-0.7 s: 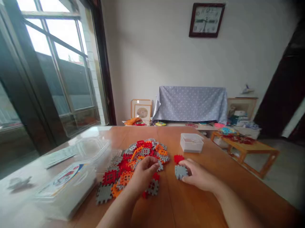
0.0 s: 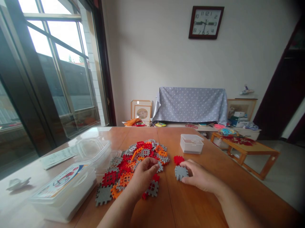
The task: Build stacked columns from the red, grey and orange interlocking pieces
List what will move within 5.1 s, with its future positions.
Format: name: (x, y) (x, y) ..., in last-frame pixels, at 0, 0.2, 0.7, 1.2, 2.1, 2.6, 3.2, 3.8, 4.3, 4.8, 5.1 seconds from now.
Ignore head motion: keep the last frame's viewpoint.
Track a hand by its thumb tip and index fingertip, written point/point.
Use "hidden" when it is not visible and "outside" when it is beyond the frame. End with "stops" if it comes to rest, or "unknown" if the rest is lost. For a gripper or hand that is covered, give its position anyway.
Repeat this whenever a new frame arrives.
left hand: (160, 165)/(158, 165) (160, 165)/(157, 165) (144, 157)/(143, 157) (138, 158)/(138, 156) (137, 158)/(137, 157) (136, 156)/(138, 157) (135, 158)/(138, 153) (128, 155)/(127, 151) (130, 151)/(131, 150) (133, 150)/(138, 151) (132, 149)/(138, 151)
right hand: (184, 180)/(180, 168) (183, 177)/(180, 166) (165, 184)/(163, 185) (156, 195)/(149, 186) (150, 168)/(149, 155) (149, 167)/(145, 158) (146, 160)/(144, 151) (145, 149)/(146, 141) (150, 138)/(152, 136) (145, 144)/(147, 143) (144, 142)/(145, 142)

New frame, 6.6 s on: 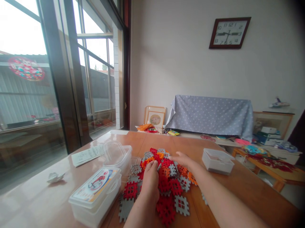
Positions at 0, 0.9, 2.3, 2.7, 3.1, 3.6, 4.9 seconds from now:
orange lattice interlocking piece: (188, 175) (188, 175) (188, 183) (190, 197) stops
right hand: (169, 158)/(176, 152) (166, 154)/(164, 152) (185, 181)/(181, 175) (176, 166)/(177, 162) (168, 160)/(166, 158) (186, 161)/(182, 157) (214, 176)/(216, 179)

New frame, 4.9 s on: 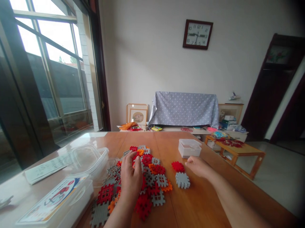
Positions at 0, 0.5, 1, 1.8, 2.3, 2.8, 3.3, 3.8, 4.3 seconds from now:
stack of red interlocking pieces: (178, 167) (178, 167) (177, 166) (181, 165) (182, 165) (183, 165) (185, 165) stops
left hand: (139, 158)/(138, 154) (166, 160)/(164, 158) unknown
right hand: (186, 163)/(187, 165) (188, 173)/(186, 167) (187, 172)/(185, 167) (186, 169)/(188, 169) (188, 171)/(189, 171) (187, 171)/(188, 171) (193, 166)/(192, 168) (199, 164)/(195, 164) (205, 157)/(201, 157)

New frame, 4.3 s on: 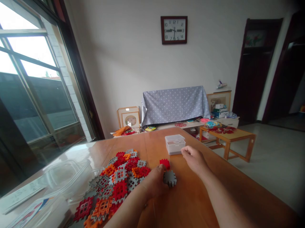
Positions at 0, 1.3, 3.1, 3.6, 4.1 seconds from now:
stack of grey interlocking pieces: (170, 178) (183, 163) stops
stack of red interlocking pieces: (164, 164) (164, 164) hidden (161, 168) (158, 169)
left hand: (167, 187)/(169, 175) (182, 171)/(179, 160) unknown

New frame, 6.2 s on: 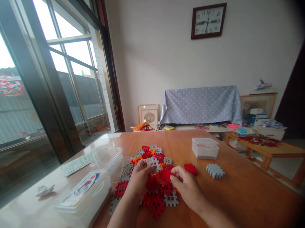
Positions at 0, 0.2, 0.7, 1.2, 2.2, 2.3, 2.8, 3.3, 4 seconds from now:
solid red interlocking piece: (166, 175) (167, 175) (165, 171) (168, 171) (190, 166) stops
grey lattice interlocking piece: (152, 163) (148, 166) (143, 168) (143, 168) hidden hidden hidden hidden hidden
left hand: (156, 166)/(152, 163) (153, 164)/(149, 159) (164, 170)/(159, 166) (166, 170)/(160, 167) (158, 163)/(155, 163) (157, 163)/(154, 163) (158, 163)/(155, 164) (153, 162)/(150, 163) (144, 169)/(146, 165)
right hand: (171, 176)/(170, 176) (173, 175)/(172, 177) (173, 177)/(171, 170) (172, 179)/(174, 171) (190, 167)/(197, 168) (190, 168)/(197, 170) (189, 170)/(197, 171) (196, 165)/(194, 166) (166, 200)/(163, 175)

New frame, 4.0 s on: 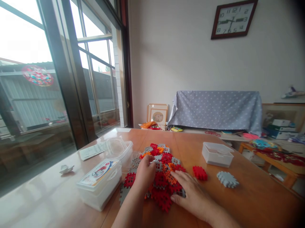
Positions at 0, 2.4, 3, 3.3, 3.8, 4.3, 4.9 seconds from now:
right hand: (173, 197)/(171, 173) (154, 148)/(152, 143) (156, 152)/(154, 151) (159, 146)/(157, 148) (154, 151)/(153, 149) (149, 149)/(149, 146) (154, 150)/(155, 149)

